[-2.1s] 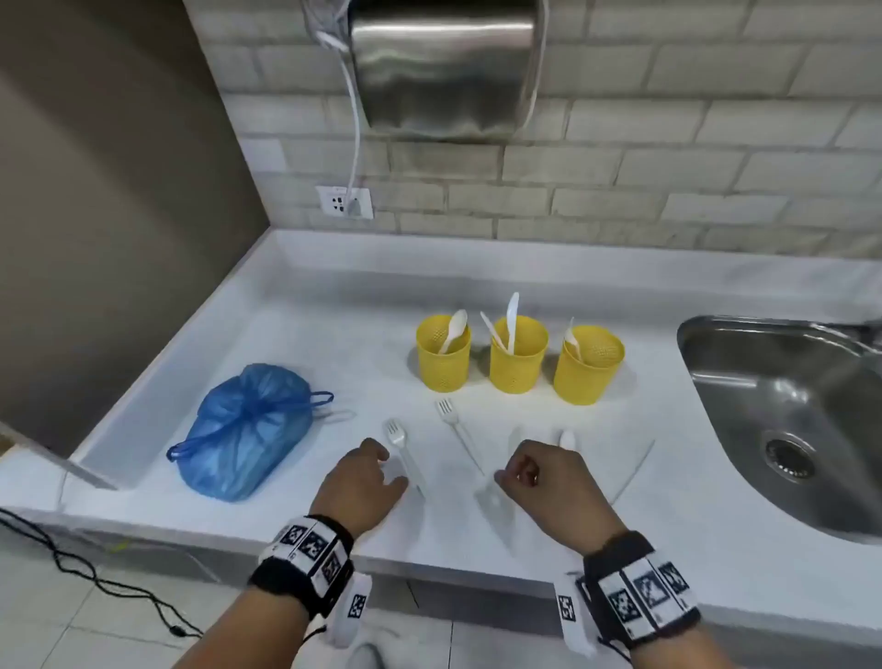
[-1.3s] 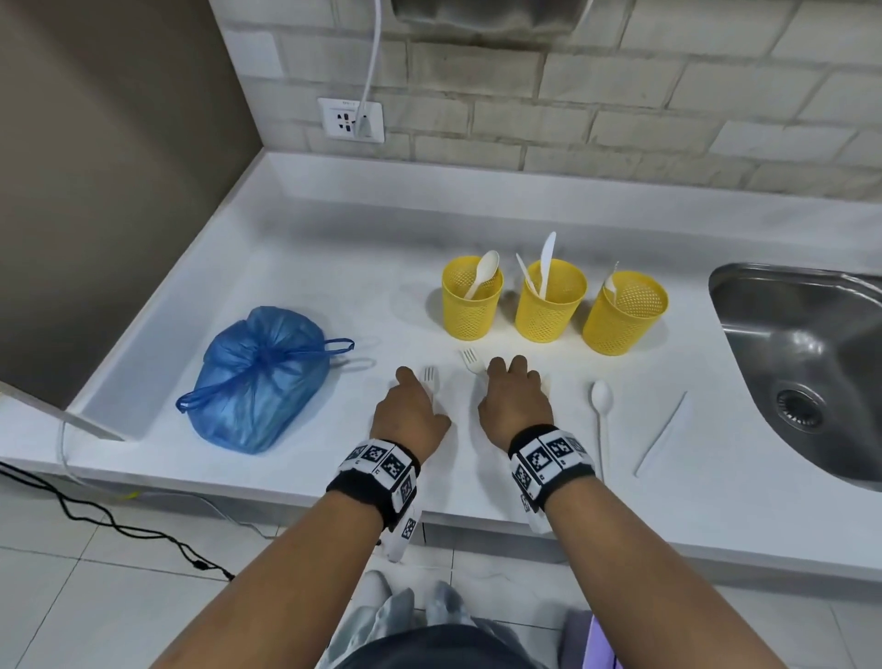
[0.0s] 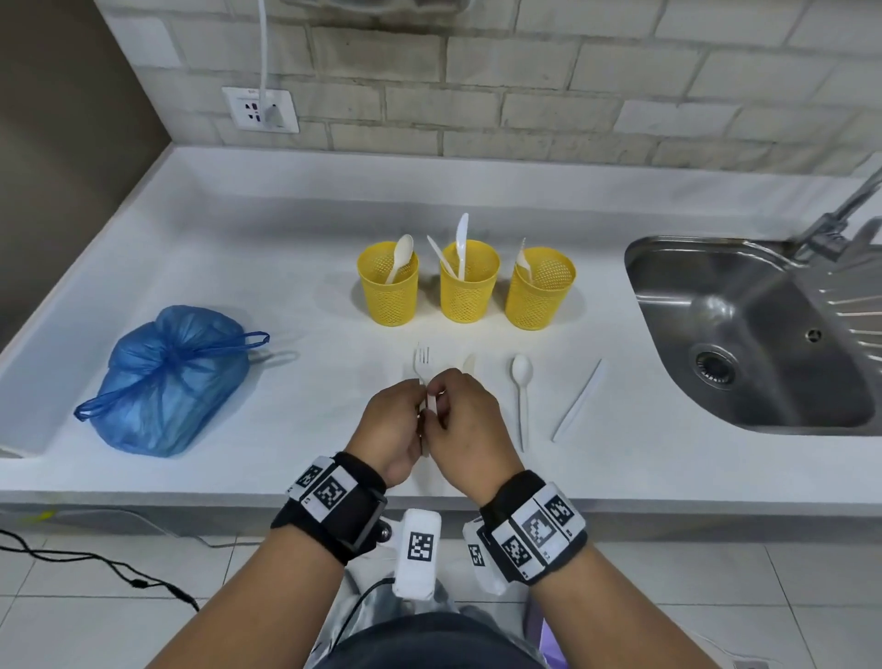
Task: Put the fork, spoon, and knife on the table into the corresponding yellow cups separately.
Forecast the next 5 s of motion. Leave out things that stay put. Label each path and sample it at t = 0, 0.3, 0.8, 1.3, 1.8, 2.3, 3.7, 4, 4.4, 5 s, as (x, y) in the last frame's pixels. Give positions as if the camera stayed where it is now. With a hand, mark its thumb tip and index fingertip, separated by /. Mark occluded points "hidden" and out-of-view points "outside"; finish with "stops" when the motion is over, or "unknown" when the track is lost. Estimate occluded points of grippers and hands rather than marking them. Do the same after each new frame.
white plastic fork: (422, 367) (474, 386) (472, 364) (469, 346) (420, 319) (401, 308) (396, 308) (396, 307) (371, 311) (306, 312)
white plastic fork: (422, 367) (475, 386) (473, 364) (470, 346) (421, 319) (401, 307) (396, 306) (396, 306) (371, 310) (306, 312)
cream plastic knife: (469, 364) (469, 364) (469, 364) (469, 364) (452, 358) (441, 346) (437, 347) (436, 347) (414, 345) (351, 340)
white plastic knife: (577, 400) (577, 400) (590, 388) (564, 416) (559, 372) (554, 345) (444, 340) (444, 341) (421, 338) (357, 333)
white plastic spoon: (522, 395) (522, 395) (522, 395) (522, 395) (522, 395) (522, 395) (522, 369) (518, 371) (496, 346) (406, 222)
left hand: (422, 399)/(435, 401) (461, 409)/(481, 421) (476, 403)/(460, 393) (465, 397)/(453, 380) (446, 361)/(428, 348) (430, 349)/(411, 335) (431, 344)/(413, 347) (431, 346)/(413, 347) (408, 344)/(392, 346) (346, 341)/(336, 348)
right hand: (433, 411)/(428, 395) (475, 424)/(468, 413) (581, 398)/(579, 399) (577, 389)/(593, 374) (560, 392)/(574, 387) (563, 357)/(560, 362) (520, 368)/(540, 361) (522, 379)/(532, 370) (497, 348)/(499, 354) (430, 185)/(412, 200)

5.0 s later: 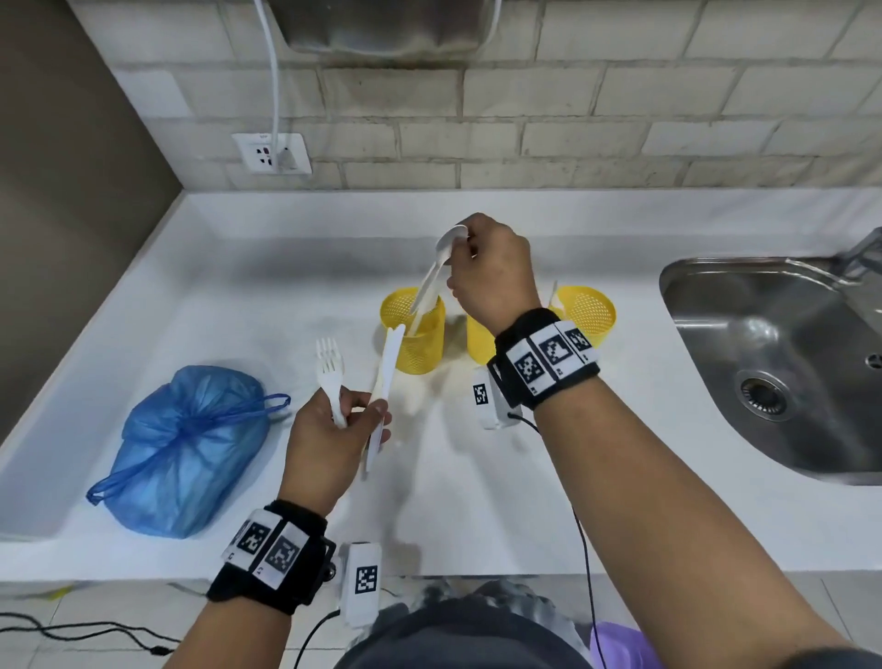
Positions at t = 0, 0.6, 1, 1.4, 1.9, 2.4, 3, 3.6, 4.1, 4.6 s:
white plastic fork: (332, 379) (320, 371) (372, 345) (479, 343) (540, 317) (644, 283) (602, 270) (661, 264) (612, 272) (592, 285)
white plastic fork: (332, 379) (322, 371) (372, 345) (475, 345) (530, 320) (638, 285) (598, 273) (655, 262) (632, 244) (607, 268)
cream plastic knife: (379, 397) (375, 388) (423, 360) (500, 305) (519, 291) (542, 310) (563, 353) (507, 254) (513, 287) (509, 294)
white plastic knife: (386, 392) (382, 382) (429, 353) (501, 303) (519, 290) (540, 311) (562, 345) (505, 255) (509, 287) (501, 296)
white plastic spoon: (436, 273) (412, 319) (430, 302) stops
left hand: (376, 406)/(365, 415) (368, 400)/(336, 414) (416, 372)/(405, 373) (509, 368)/(500, 358) (562, 352)/(575, 310) (583, 337)/(555, 274) (577, 321)/(581, 328) (516, 243)/(509, 242) (527, 292)/(508, 287) (534, 330)/(520, 312)
right hand: (463, 236)/(444, 252) (419, 280)/(421, 297) (446, 328)/(438, 336) (504, 321)/(500, 321) (540, 321)/(542, 317) (676, 251)/(670, 253) (582, 283)/(592, 296) (663, 270)/(662, 268) (629, 257)/(634, 242) (605, 286)/(609, 261)

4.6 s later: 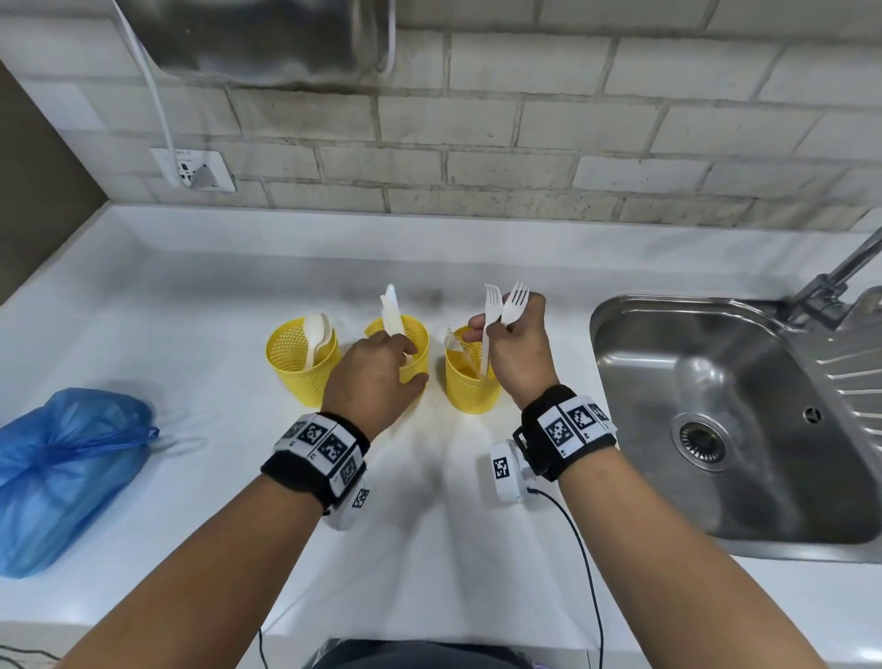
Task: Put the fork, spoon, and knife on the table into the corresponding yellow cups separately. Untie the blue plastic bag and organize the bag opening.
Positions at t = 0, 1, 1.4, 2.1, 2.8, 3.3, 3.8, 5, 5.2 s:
white plastic fork: (489, 326) (486, 354) stops
white plastic fork: (513, 308) (511, 353) stops
blue plastic bag of cutlery: (66, 477) (66, 477) (66, 477) (66, 477) (66, 477) (66, 477) (66, 477) (95, 481) (95, 487)
yellow perforated cup for forks: (473, 371) (475, 369) (479, 370) (493, 368) (499, 379) stops
left hand: (422, 372)/(412, 351) (318, 376)/(317, 359) (312, 378)/(315, 367) (310, 383)/(318, 369) (297, 397)/(293, 368) (131, 575)/(122, 548) outside (50, 468)/(57, 452) (44, 469)/(52, 462)
right hand: (499, 328)/(503, 303) (482, 378)/(480, 368) (478, 379)/(485, 382) (444, 400)/(440, 384) (413, 389)/(408, 379) (304, 504)/(291, 489) (95, 513)/(104, 490) (70, 472)/(89, 449) (76, 466)/(83, 456)

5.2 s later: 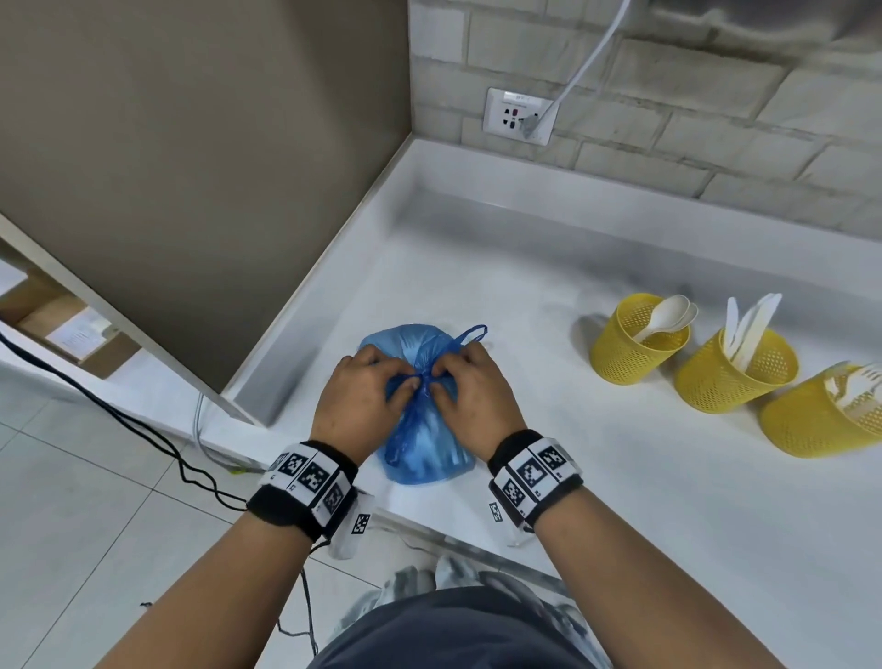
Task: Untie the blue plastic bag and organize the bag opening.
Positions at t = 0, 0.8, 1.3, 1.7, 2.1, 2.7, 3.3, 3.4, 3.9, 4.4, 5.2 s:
blue plastic bag of cutlery: (420, 406) (417, 406) (416, 391) (413, 387) (419, 398) (428, 408) (443, 395) (444, 404) (442, 398) (444, 404) (451, 414)
left hand: (412, 381)/(413, 376) (389, 373)/(388, 340) (380, 282)/(373, 278) (352, 257)/(375, 247) (368, 283)/(410, 267) (417, 334)/(399, 334) (380, 290)/(379, 318) (411, 326)/(376, 342) (340, 321)/(354, 314) (358, 348)/(376, 348) (373, 346)/(386, 358)
right hand: (435, 386)/(436, 378) (449, 404)/(451, 371) (461, 450)/(465, 440) (475, 443)/(477, 451) (471, 403)/(486, 397) (515, 396)/(522, 415) (537, 337)/(543, 364) (517, 366)/(548, 377) (545, 374)/(566, 367) (557, 366)/(546, 365) (545, 372)/(538, 375)

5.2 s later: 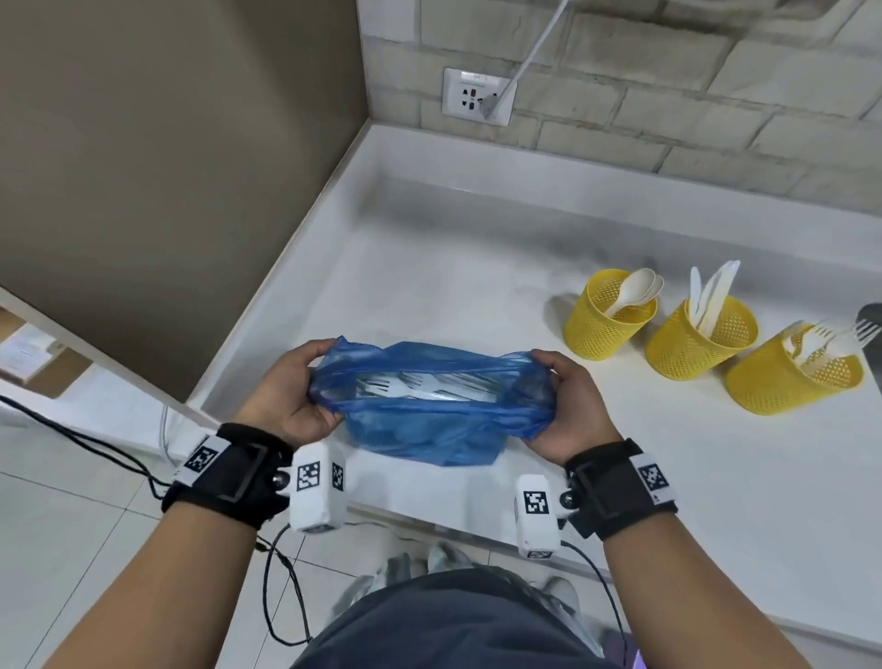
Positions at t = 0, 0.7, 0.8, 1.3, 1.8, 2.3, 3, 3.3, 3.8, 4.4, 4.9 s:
left hand: (345, 340)/(359, 352) (349, 356)/(347, 371) (337, 336)/(339, 361) (364, 335)/(370, 366) (347, 416)/(345, 414) (328, 400)/(341, 396) (361, 323)/(370, 347) (385, 348)/(350, 371) (357, 413)/(355, 420) (326, 386)/(326, 379) (361, 330)/(356, 360)
right hand: (521, 353)/(514, 357) (524, 374)/(516, 380) (525, 368)/(510, 370) (518, 353)/(526, 378) (517, 409)/(518, 409) (541, 418)/(534, 402) (518, 353)/(508, 371) (516, 364)/(523, 382) (509, 425)/(506, 424) (539, 416)/(539, 388) (497, 361)/(489, 370)

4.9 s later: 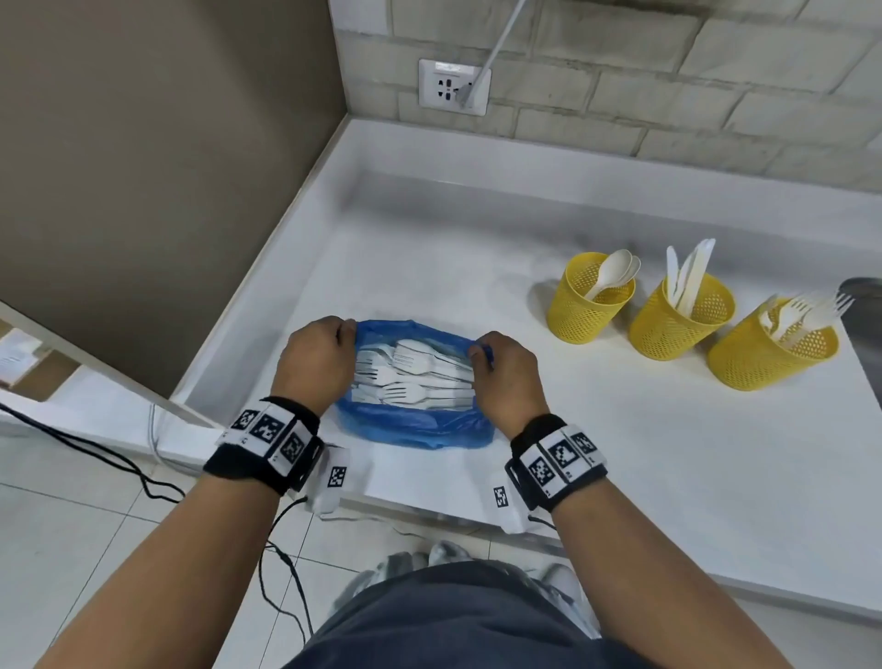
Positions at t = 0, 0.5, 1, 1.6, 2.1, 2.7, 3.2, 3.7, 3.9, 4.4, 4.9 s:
left hand: (342, 322)/(339, 352) (368, 322)/(349, 352) (339, 355)/(346, 352) (352, 393)/(329, 414) (331, 414)/(338, 386) (354, 420)/(351, 405) (338, 459)/(346, 409) (351, 341)/(339, 352) (340, 319)/(345, 344) (352, 398)/(323, 394) (325, 428)/(334, 381)
right hand: (479, 347)/(472, 357) (488, 335)/(490, 348) (499, 355)/(498, 354) (459, 382)/(476, 389) (483, 415)/(482, 394) (453, 388)/(467, 388) (477, 433)/(467, 390) (472, 360)/(477, 362) (489, 341)/(483, 364) (464, 382)/(490, 400) (490, 402)/(494, 393)

